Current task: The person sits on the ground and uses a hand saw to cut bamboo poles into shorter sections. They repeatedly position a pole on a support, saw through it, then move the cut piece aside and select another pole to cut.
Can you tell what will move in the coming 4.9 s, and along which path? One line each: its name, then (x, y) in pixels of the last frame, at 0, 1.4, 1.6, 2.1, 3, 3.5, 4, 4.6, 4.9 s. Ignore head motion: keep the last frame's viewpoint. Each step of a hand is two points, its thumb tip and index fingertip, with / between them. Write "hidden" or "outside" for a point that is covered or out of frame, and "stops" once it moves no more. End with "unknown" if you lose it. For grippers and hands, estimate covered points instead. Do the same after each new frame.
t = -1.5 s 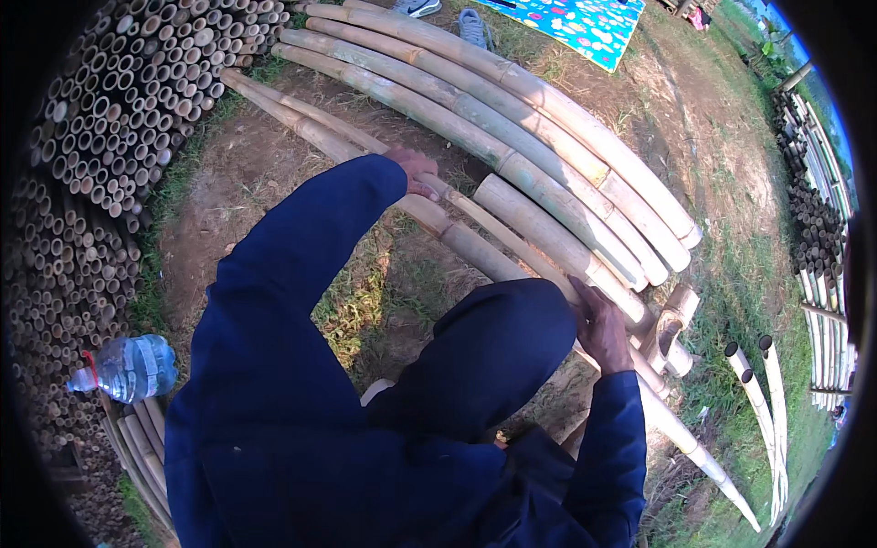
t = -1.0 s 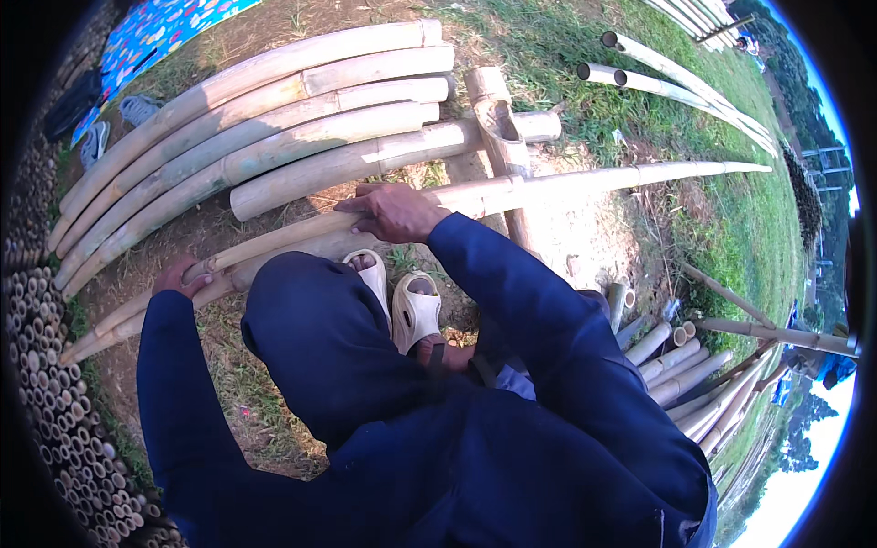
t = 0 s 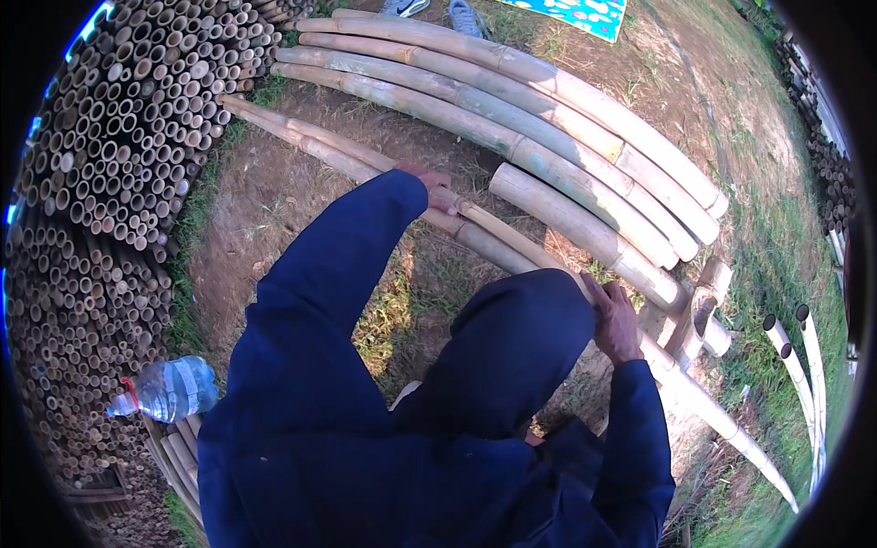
long bamboo pole: (665, 370) (663, 368) (666, 370) (655, 355) (656, 362) (668, 369) (668, 364) (669, 371) (664, 366)
thin bamboo measuring stick: (438, 196) (448, 194) (455, 203) (487, 218) (519, 231) hidden hidden (524, 240) (539, 251)
hand saw with orange handle: (636, 535) (636, 535) (636, 535) (636, 535) (636, 535) (585, 543) (586, 531) outside (674, 463)
left hand: (453, 215)/(443, 189) (476, 256)/(501, 212) (481, 265)/(506, 233) (472, 231)/(501, 197) (589, 320)/(598, 295) (591, 320)/(602, 291) (597, 326)/(607, 295) (597, 333)/(609, 301) (599, 332)/(612, 303)
right hand: (580, 316)/(587, 273) (583, 325)/(589, 279) (581, 323)/(588, 279) (554, 309)/(566, 258) (531, 327)/(549, 293) (535, 512)/(549, 519) (537, 499)/(545, 504) outside (610, 499)/(615, 494)

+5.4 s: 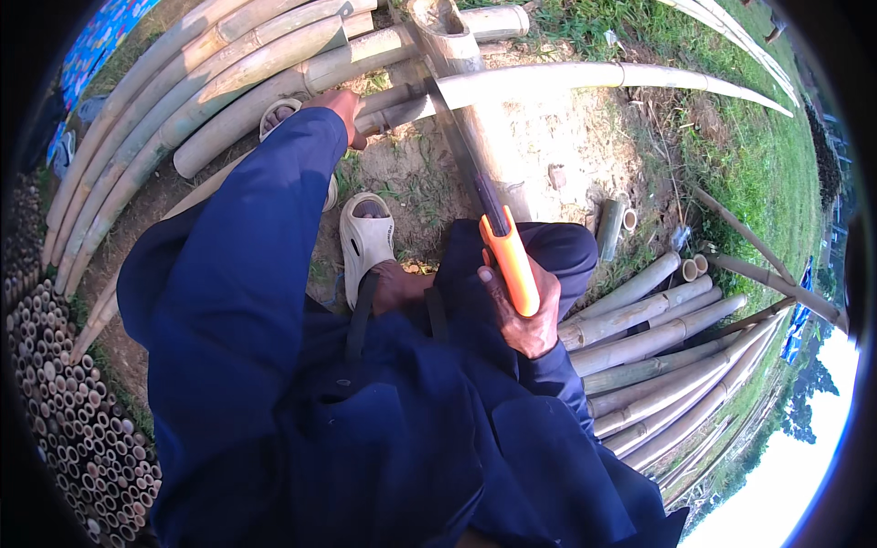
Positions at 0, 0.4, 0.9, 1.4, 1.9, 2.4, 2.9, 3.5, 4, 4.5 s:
long bamboo pole: (459, 92) (462, 90) (461, 91) (482, 92) (479, 93) (468, 91) (473, 91) (462, 91) stops
thin bamboo measuring stick: (212, 188) (208, 187) (212, 185) (205, 182) (229, 162) stops
hand saw with orange handle: (480, 185) (463, 135) (471, 162) (447, 86) (450, 92) (459, 114) (466, 116) (468, 159) (488, 202) (509, 235)
right hand: (484, 277)/(494, 257) (474, 237)/(484, 232) (481, 250)/(489, 242) (462, 165)/(470, 172) (460, 169)/(469, 164) (471, 211)/(478, 206) (473, 214)/(480, 210) (480, 254)/(487, 243) (500, 288)/(505, 271) (519, 316)/(522, 291)

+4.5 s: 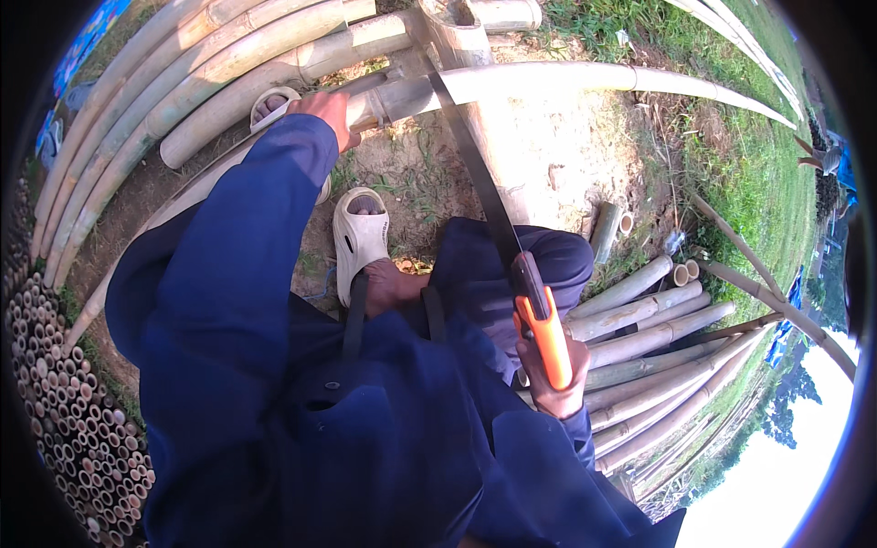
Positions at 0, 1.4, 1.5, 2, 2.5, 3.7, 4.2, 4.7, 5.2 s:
hand saw with orange handle: (513, 249) (517, 267) (498, 195) (492, 181) (484, 145) (516, 258) (522, 270) (517, 261) (509, 234)
right hand: (514, 331)/(520, 306) (523, 346)/(529, 325) (508, 294)/(512, 277) (505, 286)/(510, 266) (495, 260)/(500, 244) (525, 342)/(530, 315) (532, 351)/(535, 324) (525, 339)/(532, 309) (519, 319)/(524, 296)

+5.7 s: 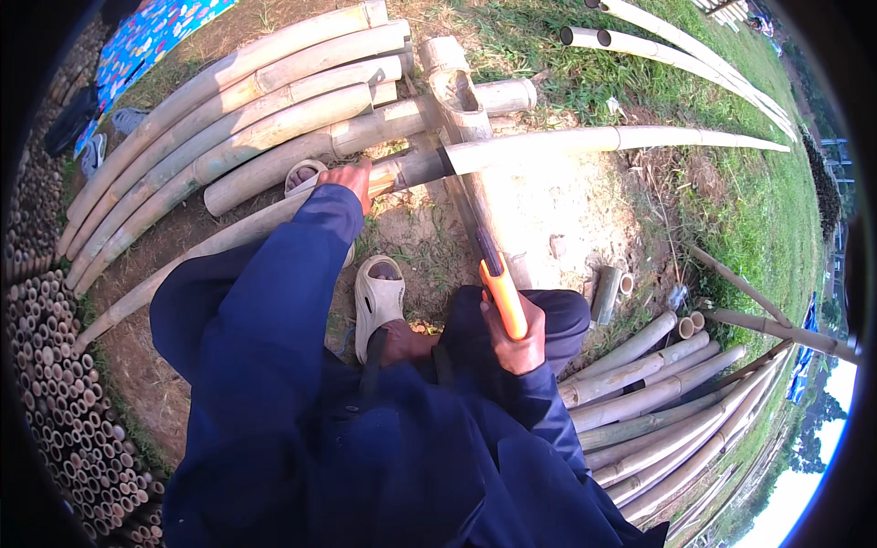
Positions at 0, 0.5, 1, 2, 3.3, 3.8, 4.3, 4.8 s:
long bamboo pole: (473, 156) (480, 166) (475, 165) (456, 154) (456, 153) (464, 169) (458, 163) (453, 166)
hand saw with orange handle: (480, 230) (478, 226) (479, 219) (460, 236) (456, 227) (456, 228) (453, 222) (457, 235)
right hand: (487, 307)/(491, 298) (489, 307)/(494, 303) (489, 303)/(497, 300) (471, 316)/(475, 309) (471, 310)/(477, 307) (468, 304)/(474, 301) (471, 303)/(479, 300) (477, 313)/(484, 305)

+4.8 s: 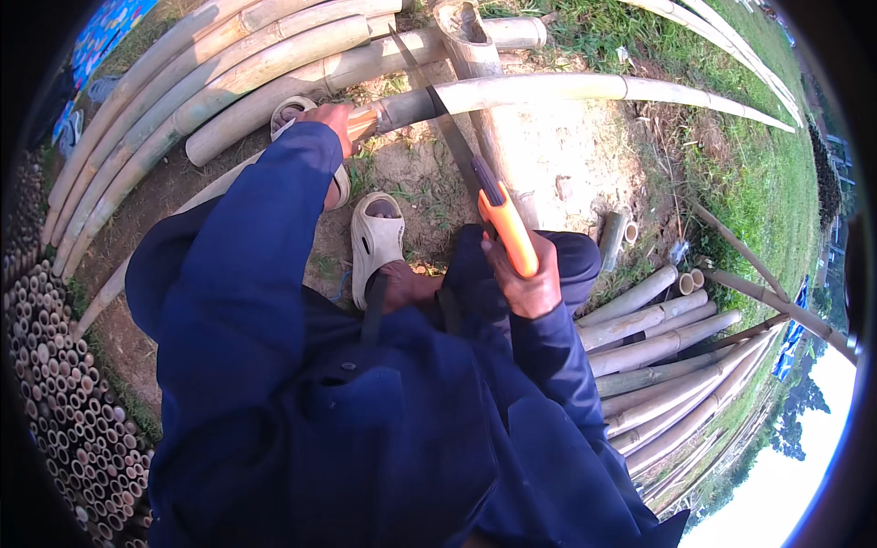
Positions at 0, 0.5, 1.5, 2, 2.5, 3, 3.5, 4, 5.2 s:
thin bamboo measuring stick: hidden hidden (298, 106) (329, 109) stops
hand saw with orange handle: (470, 167) (479, 186) (500, 219) (483, 210) (476, 185) (469, 169) (470, 171) (513, 253) (470, 176)
left hand: (353, 148)/(347, 117) (351, 146)/(348, 116) (317, 116)/(312, 114) (370, 150)/(352, 107) (358, 149)/(348, 120) (359, 147)/(350, 118) (378, 151)/(353, 111) (353, 149)/(343, 124) (355, 155)/(350, 128)
right hand: (490, 252)/(497, 244) (495, 264)/(500, 255) (515, 308)/(520, 287) (502, 301)/(508, 287) (495, 270)/(500, 259) (479, 243)/(486, 232) (485, 247)/(490, 238) (521, 335)/(526, 311) (488, 275)/(492, 270)

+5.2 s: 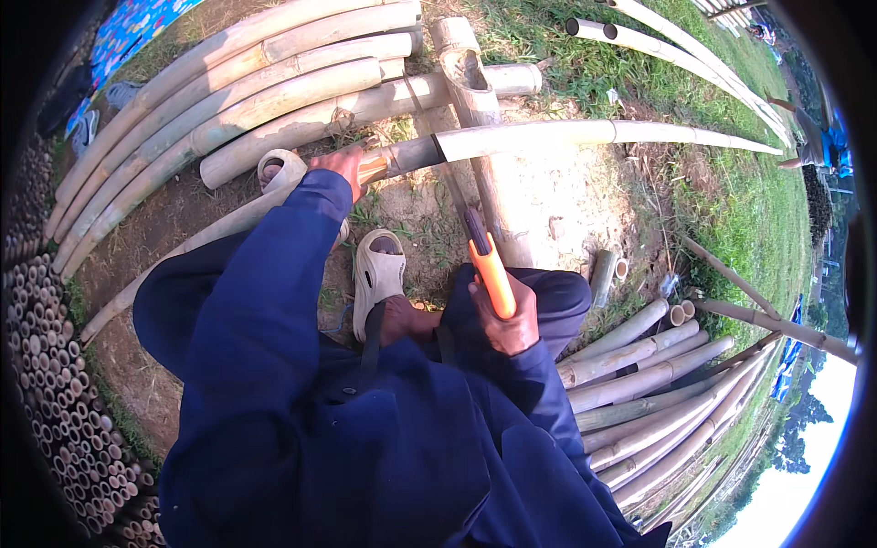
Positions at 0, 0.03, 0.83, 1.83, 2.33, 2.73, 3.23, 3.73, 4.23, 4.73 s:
hand saw with orange handle: (465, 208) (469, 222) (465, 205) (496, 265) (481, 236) (481, 231) (471, 221) (487, 252) (466, 226) (553, 299)
left hand: (357, 188)/(352, 163) (356, 190)/(351, 164) (354, 181)/(350, 155) (351, 180)/(349, 157) (353, 187)/(346, 158) (357, 188)/(353, 159) (356, 187)/(347, 159) (357, 190)/(349, 160) (346, 185)/(337, 157) (327, 176)/(320, 146)
right hand: (482, 300)/(486, 295) (480, 300)/(485, 294) (474, 276)/(481, 280) (514, 354)/(516, 334) (496, 314)/(498, 304) (496, 300)/(499, 295) (488, 303)/(492, 300) (499, 330)/(501, 312) (476, 299)/(479, 296) (572, 380)/(568, 367)

